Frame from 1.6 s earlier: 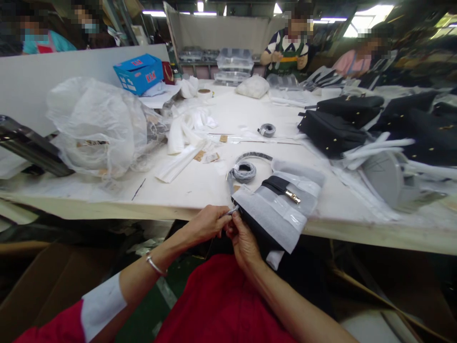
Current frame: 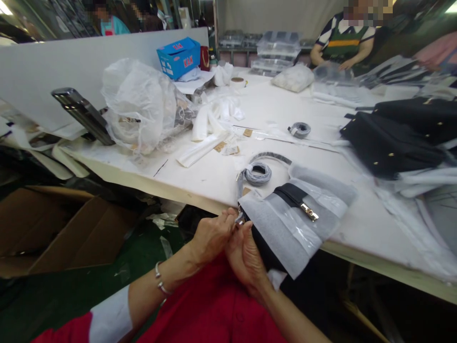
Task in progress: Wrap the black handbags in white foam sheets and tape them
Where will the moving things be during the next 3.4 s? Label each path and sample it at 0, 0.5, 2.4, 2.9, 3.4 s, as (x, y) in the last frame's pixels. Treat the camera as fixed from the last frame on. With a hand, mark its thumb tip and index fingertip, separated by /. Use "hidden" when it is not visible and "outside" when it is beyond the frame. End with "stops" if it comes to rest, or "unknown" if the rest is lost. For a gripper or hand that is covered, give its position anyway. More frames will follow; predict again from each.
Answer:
foam-wrapped black handbag: (294, 217) (291, 218) (285, 184) (287, 185) (291, 162)
left hand: (232, 224)/(233, 224) (238, 224)/(233, 237) (249, 162)/(245, 160) (295, 216)/(322, 211) (276, 207)/(277, 204)
right hand: (248, 220)/(235, 216) (236, 220)/(230, 214) (349, 234)/(342, 226) (357, 233)/(349, 238) (311, 233)/(297, 234)

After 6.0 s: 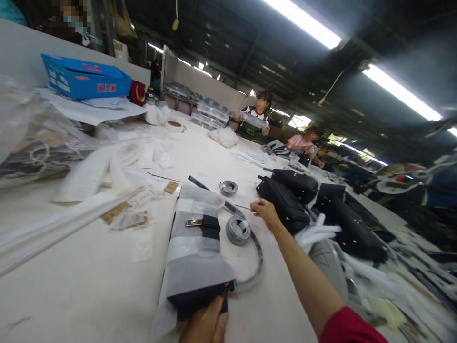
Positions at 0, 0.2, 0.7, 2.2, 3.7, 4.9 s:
foam-wrapped black handbag: (196, 248) (197, 240) (198, 234) (195, 232) stops
small white foam sheet: (251, 215) (282, 239) outside outside hidden outside
left hand: (225, 313)/(230, 306) (226, 311)/(228, 320) outside outside (351, 285)/(349, 289) (300, 320)/(277, 320)
right hand: (251, 204)/(254, 206) (278, 225)/(278, 226) outside outside (380, 339)/(366, 342) (300, 280)/(294, 285)

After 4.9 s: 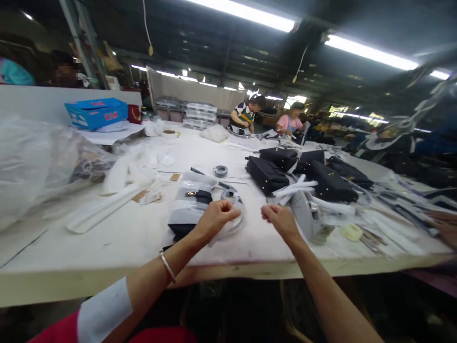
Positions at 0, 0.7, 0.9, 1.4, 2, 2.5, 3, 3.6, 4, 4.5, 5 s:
small white foam sheet: (225, 227) (212, 286) (193, 324) (143, 297) (147, 304) (157, 302) (175, 287) (202, 253) (185, 253) (182, 255) (193, 251)
left hand: (243, 211)/(234, 216) (197, 307)/(207, 307) (191, 301)/(195, 288) (148, 270)/(149, 277) (148, 294)/(152, 297) (155, 298)/(159, 300) (178, 274)/(180, 278) (202, 239)/(201, 241) (182, 244)/(179, 250) (178, 250)/(175, 255) (181, 254)/(183, 259)
right hand: (262, 208)/(261, 214) (218, 267)/(219, 265) (193, 294)/(196, 298) (187, 254)/(194, 252) (186, 259)/(197, 260) (186, 260)/(196, 264) (190, 263)/(191, 271) (208, 250)/(207, 252) (186, 249)/(188, 255) (188, 247)/(190, 255) (191, 246)/(192, 254)

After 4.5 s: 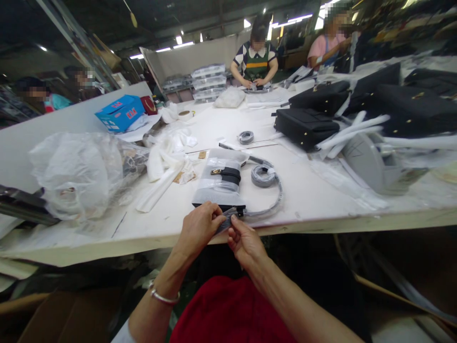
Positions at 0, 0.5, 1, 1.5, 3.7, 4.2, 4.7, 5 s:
small white foam sheet: (226, 221) (236, 217) (237, 223) (225, 231) hidden (236, 225) (236, 233) (231, 235)
left hand: (221, 217)/(219, 221) (225, 220)/(228, 224) (229, 231)/(237, 231) (209, 244)/(213, 252) unknown
right hand: (230, 213)/(233, 220) (232, 213)/(235, 219) (234, 213)/(241, 227) (237, 215)/(239, 221) (412, 155)/(417, 159) (397, 203)/(400, 206) (243, 231)/(245, 239) (236, 228)/(241, 237)

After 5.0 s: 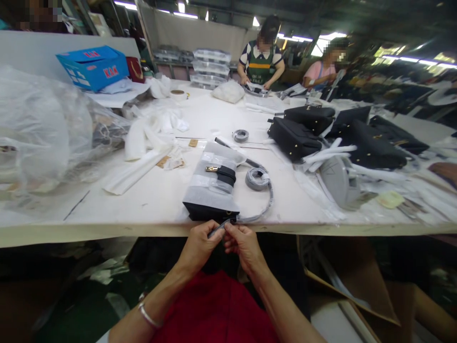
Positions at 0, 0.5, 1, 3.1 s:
foam-wrapped black handbag: (214, 182) (211, 185) (212, 186) (229, 191)
small white foam sheet: (219, 230) (218, 231) (212, 239) hidden
left hand: (225, 229)/(221, 238) (222, 231)/(214, 242) (213, 240)/(206, 252) (221, 267)/(213, 273)
right hand: (227, 223)/(227, 233) (214, 234)/(216, 236) (205, 238)/(209, 237) (255, 238)/(250, 245)

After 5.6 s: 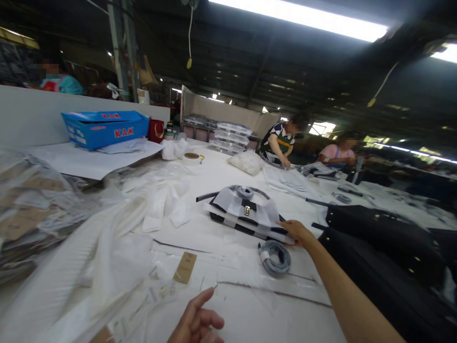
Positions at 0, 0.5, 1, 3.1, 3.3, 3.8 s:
foam-wrapped black handbag: (247, 213) (249, 205) (249, 204) (263, 195) stops
black handbag with gold studs: (378, 281) (378, 281) (378, 281) (378, 281) (370, 284) (406, 248)
right hand: (278, 223)/(280, 223) (257, 221)/(257, 221) (263, 210)/(262, 206) (427, 297)/(426, 304) (393, 311)/(413, 298) outside

